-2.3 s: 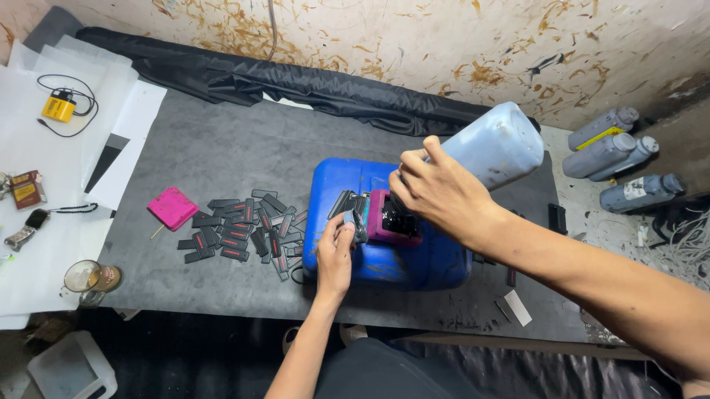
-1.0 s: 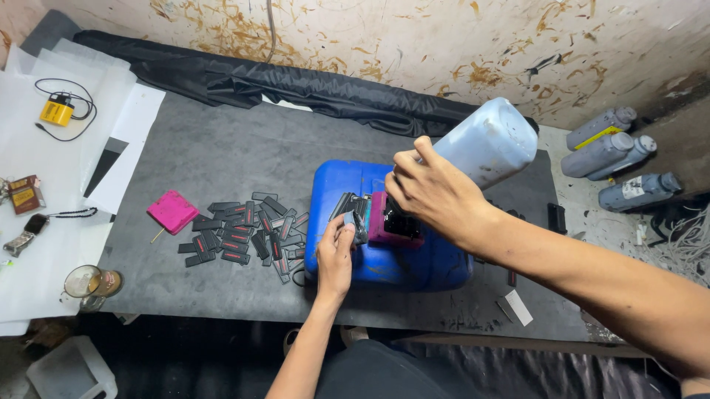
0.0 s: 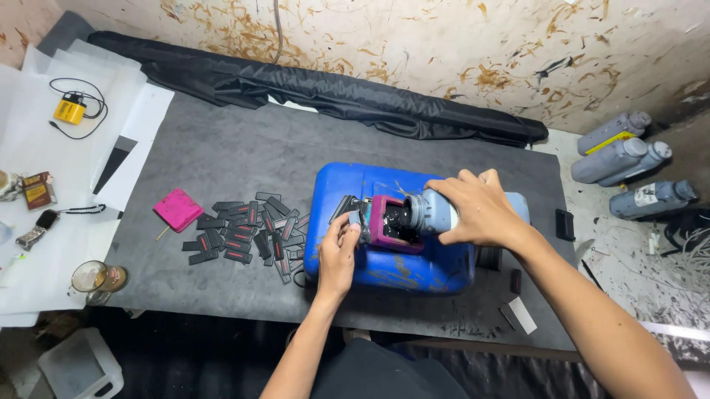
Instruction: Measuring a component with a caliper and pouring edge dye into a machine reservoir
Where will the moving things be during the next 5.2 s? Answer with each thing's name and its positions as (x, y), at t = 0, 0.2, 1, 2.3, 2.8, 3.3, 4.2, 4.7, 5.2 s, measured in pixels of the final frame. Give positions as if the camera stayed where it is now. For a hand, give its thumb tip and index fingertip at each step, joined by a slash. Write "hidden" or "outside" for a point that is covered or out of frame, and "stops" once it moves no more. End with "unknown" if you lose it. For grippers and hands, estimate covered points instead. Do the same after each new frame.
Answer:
gray-blue dye bottle: (466, 214) (464, 215) (461, 207) (457, 216) (474, 234) (509, 279) outside (694, 378) (671, 253)
gray-blue bottle cap: (354, 218) (367, 209) (402, 197) (433, 196) (479, 217) (530, 267) outside outside outside
left hand: (356, 225)/(352, 214) (369, 217)/(363, 202) (406, 206)/(401, 185) (432, 204)/(429, 176) (462, 235)/(472, 198) (513, 289)/(505, 250) outside/(615, 395) outside (619, 330)/(607, 315)
right hand: (444, 238)/(429, 189) (441, 243)/(429, 192) (439, 230)/(433, 179) (434, 243)/(451, 189) (459, 262)/(470, 208) (494, 310)/(505, 252) outside/(576, 379) outside/(681, 346) (680, 250)/(692, 238)

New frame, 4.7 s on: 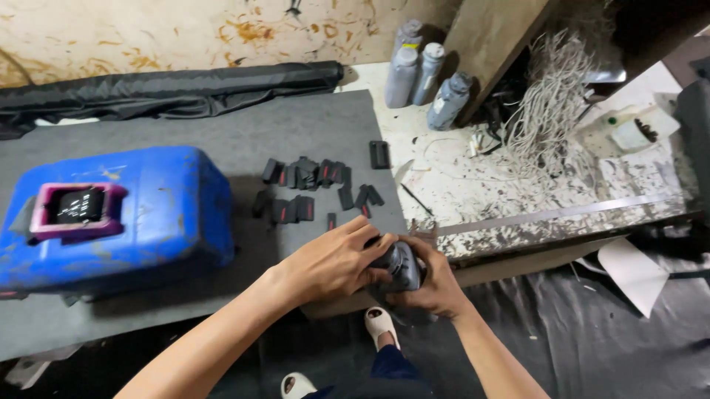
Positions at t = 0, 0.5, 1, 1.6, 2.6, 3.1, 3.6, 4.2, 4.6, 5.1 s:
gray-blue dye bottle: (402, 269) (455, 152) (420, 127) (420, 133) stops
gray-blue bottle cap: (390, 255) (463, 117) (425, 104) (431, 109) (431, 109) (431, 109) hidden hidden hidden hidden
rusty two-pronged metal bracket: (423, 234) (423, 234) (423, 234) (423, 234) (417, 242) (325, 291) (178, 398) (65, 358) (46, 306) (21, 278)
left hand: (391, 278)/(392, 237) (392, 244)/(388, 233) (372, 262)/(371, 257) (367, 255)/(367, 249) (399, 243)/(395, 240) (301, 307)/(307, 302) outside (18, 379)/(46, 368) (5, 313)/(37, 313) (8, 282)/(27, 283)
right hand: (379, 302)/(390, 242) (446, 147)/(466, 132) (411, 126)/(438, 110) (438, 194)/(455, 190) (426, 252)/(430, 252) (346, 274)/(340, 276) (203, 350)/(203, 359) (95, 314)/(97, 325) (77, 275)/(80, 291) (57, 269)/(52, 277)

